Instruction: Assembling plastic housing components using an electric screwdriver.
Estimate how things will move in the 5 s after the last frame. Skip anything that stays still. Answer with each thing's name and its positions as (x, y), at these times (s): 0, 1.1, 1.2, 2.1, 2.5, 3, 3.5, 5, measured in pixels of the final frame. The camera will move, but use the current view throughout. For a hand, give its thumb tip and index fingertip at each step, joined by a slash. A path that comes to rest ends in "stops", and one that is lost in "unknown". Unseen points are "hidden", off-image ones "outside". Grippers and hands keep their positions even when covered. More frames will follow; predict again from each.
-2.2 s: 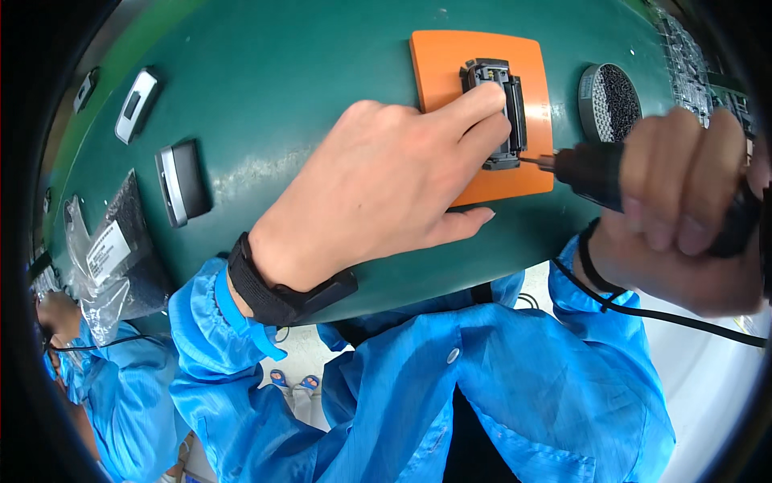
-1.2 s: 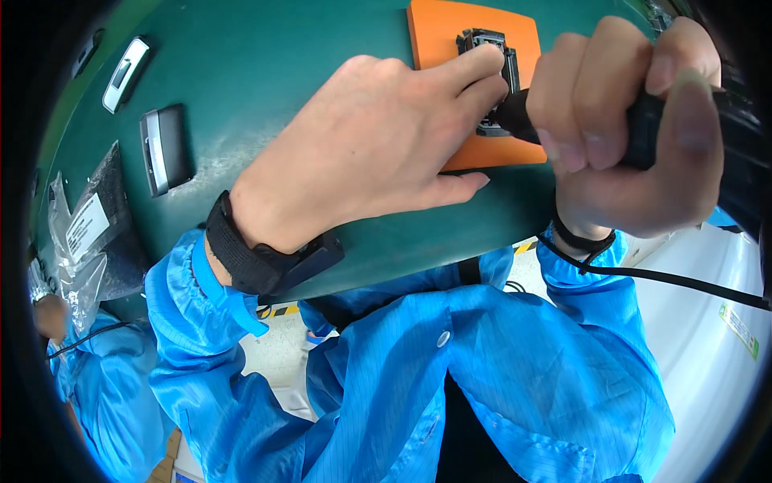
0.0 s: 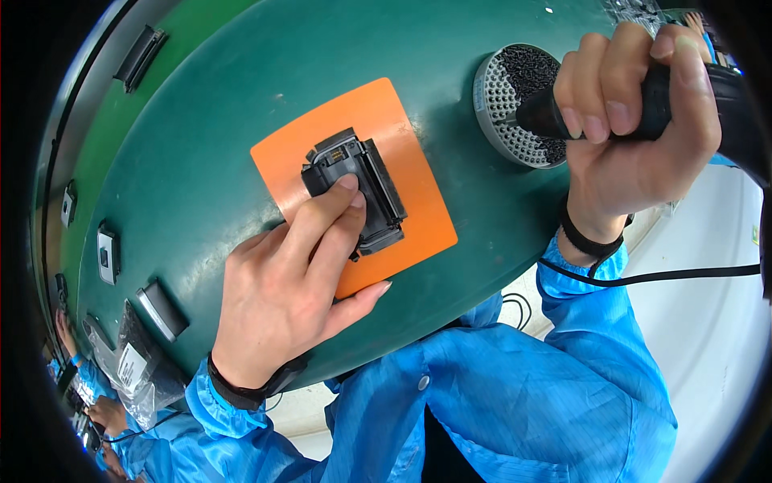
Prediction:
black electric screwdriver: (657, 105) (395, 194) (377, 199) (268, 258) (638, 204) (699, 352) (647, 339) (621, 378)
black and silver plastic housing: (355, 193) (295, 227) (293, 229) (286, 243) (241, 278) hidden hidden hidden
black and silver plastic housing: (69, 203) (69, 203) (69, 203) (69, 203) (69, 203) (69, 203) (69, 203) (96, 125)
left hand: (367, 282)/(350, 214) (374, 285)/(360, 226) (373, 286)/(359, 228) (379, 287)/(360, 235) (386, 279)/(361, 212) (196, 96)/(184, 48) outside (105, 113)/(96, 117)
right hand: (705, 85)/(659, 51) (676, 8)/(177, 134) (652, 5)/(175, 160) (195, 165)/(207, 192) unknown

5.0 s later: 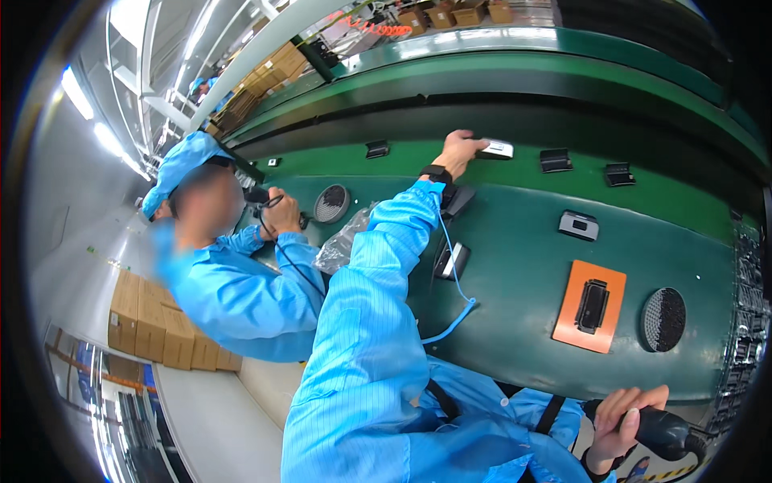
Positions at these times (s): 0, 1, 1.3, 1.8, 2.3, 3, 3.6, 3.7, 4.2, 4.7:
black electric screwdriver: (645, 426) (654, 393) (656, 393) (671, 384) (706, 347) (704, 300) (695, 297) (693, 295) (697, 294) (639, 268)
black and silver plastic housing: (495, 150) (585, 284) (588, 299) (589, 292) (592, 304) (580, 308) (577, 310) (578, 309) (588, 306) (593, 299)
left hand: (489, 145)/(474, 134) (575, 290)/(588, 289) (588, 296)/(599, 296) (579, 351)/(588, 327) (558, 330)/(581, 319) (552, 349)/(576, 319) (553, 348)/(575, 319) (554, 351)/(575, 317) (557, 350)/(576, 317) (558, 349)/(578, 324)
right hand: (634, 408)/(636, 403) (644, 377)/(643, 379) (655, 371)/(656, 365) (674, 368)/(670, 371) (722, 364)/(727, 338) (722, 288)/(707, 281) (712, 286)/(696, 274) (711, 286)/(695, 276) (731, 273)/(714, 264) (668, 247)/(643, 240)

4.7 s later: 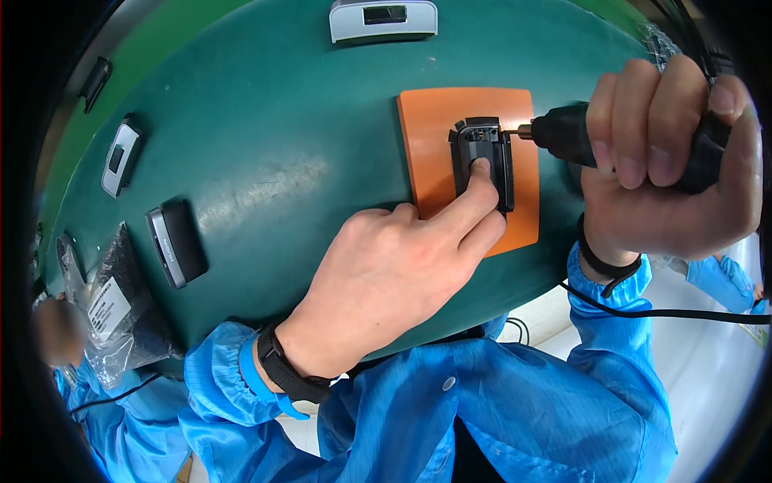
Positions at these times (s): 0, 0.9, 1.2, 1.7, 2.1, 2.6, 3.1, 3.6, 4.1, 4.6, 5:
black electric screwdriver: (663, 147) (647, 152) (722, 181) (711, 192) (700, 185) (709, 190) (662, 165) (645, 168) (641, 189) (723, 240) (699, 213)
black and silver plastic housing: (482, 167) (482, 166) (479, 169) (447, 178) (449, 179) (469, 174) (484, 164) (483, 162) (483, 165) (455, 175) (444, 174)
left hand: (446, 262)/(465, 215) (445, 259)/(466, 215) (452, 263)/(470, 207) (429, 267)/(451, 201) (432, 267)/(451, 201) (443, 266)/(464, 204) (448, 259)/(466, 211) (446, 257)/(466, 213) (452, 265)/(467, 217) (428, 265)/(457, 199) (431, 261)/(453, 197)
right hand: (740, 129)/(715, 98) (696, 101)/(652, 97) unknown

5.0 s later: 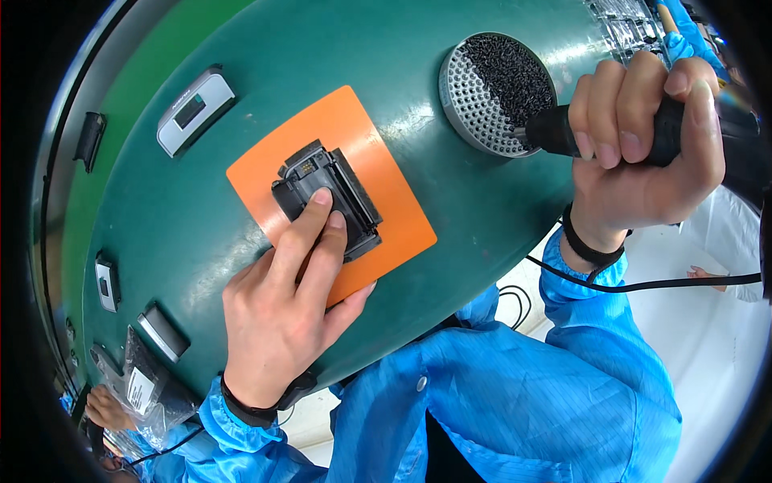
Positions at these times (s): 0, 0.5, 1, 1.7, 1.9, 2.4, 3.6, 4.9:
black electric screwdriver: (657, 133) (658, 130) (665, 139) (460, 274) (456, 259) (376, 324) (657, 135) (395, 378)
black and silver plastic housing: (327, 202) (331, 203) (331, 203) (323, 199) (323, 199) (316, 206) (329, 205) (316, 222)
right hand: (710, 115)/(673, 85) (701, 108)/(661, 83) (734, 113)/(701, 103) (707, 292)/(510, 320) (713, 246)/(493, 286) (470, 413)/(346, 348) (698, 107)/(659, 81) (636, 391)/(264, 446)

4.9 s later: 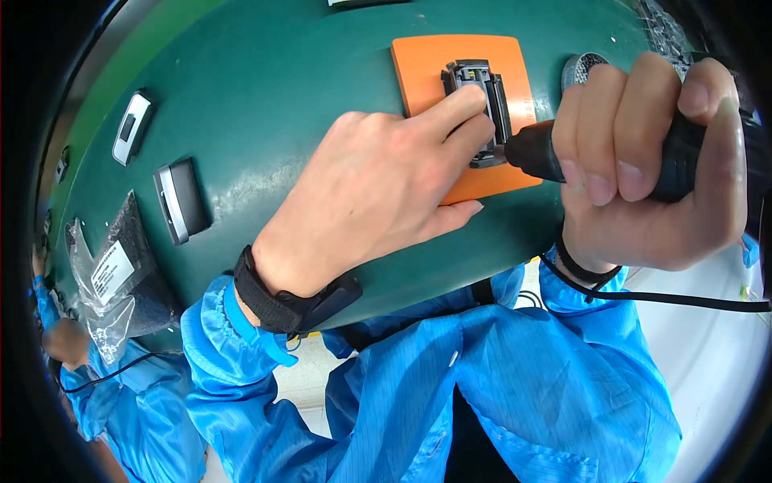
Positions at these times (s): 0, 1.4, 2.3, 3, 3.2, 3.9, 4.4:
black electric screwdriver: (657, 157) (711, 197) (690, 227) (674, 231) (679, 234) (675, 251) (677, 260)
black and silver plastic housing: (476, 114) (467, 105) outside outside outside stops
black and silver plastic housing: (62, 163) (62, 163) (62, 163) (62, 163) (62, 163) (180, 75) (433, 46)
left hand: (447, 204)/(468, 126) (444, 170)/(463, 123) outside outside (158, 14)/(161, 9) (78, 110)/(79, 109) (406, 38)/outside

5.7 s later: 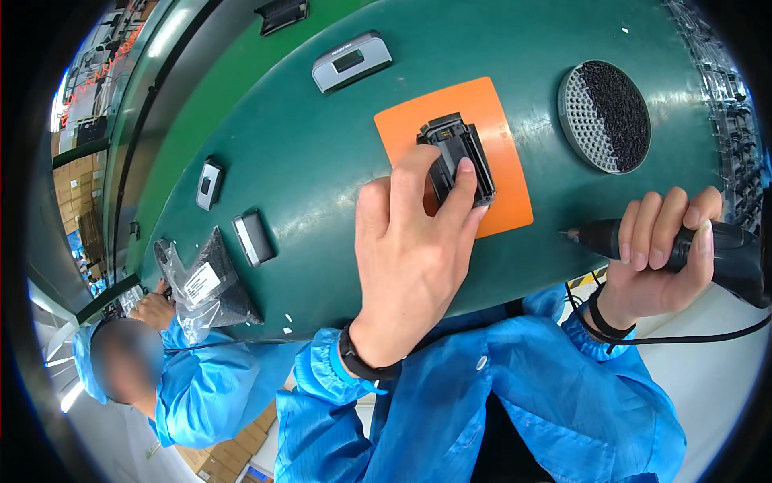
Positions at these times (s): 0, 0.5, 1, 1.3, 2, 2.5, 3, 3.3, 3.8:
black electric screwdriver: (682, 248) (693, 209) (685, 204) (693, 206) (691, 84) (664, 59) (658, 52) (709, 83) (496, 62)
black and silver plastic housing: (456, 162) (456, 164) (458, 163) (465, 163) (445, 181) (447, 181) (459, 175) (475, 166) (490, 163)
left hand: (461, 214)/(463, 174) (447, 214)/(453, 187) (430, 210)/(472, 174) (435, 214)/(468, 170) (447, 249)/(449, 178) (443, 251)/(452, 176) (446, 249)/(454, 178) (454, 248)/(459, 182) (462, 245)/(465, 182)
right hand: (710, 227)/(693, 224) (758, 233)/(742, 200) (763, 219)/(747, 178) (762, 236)/(747, 191) unknown

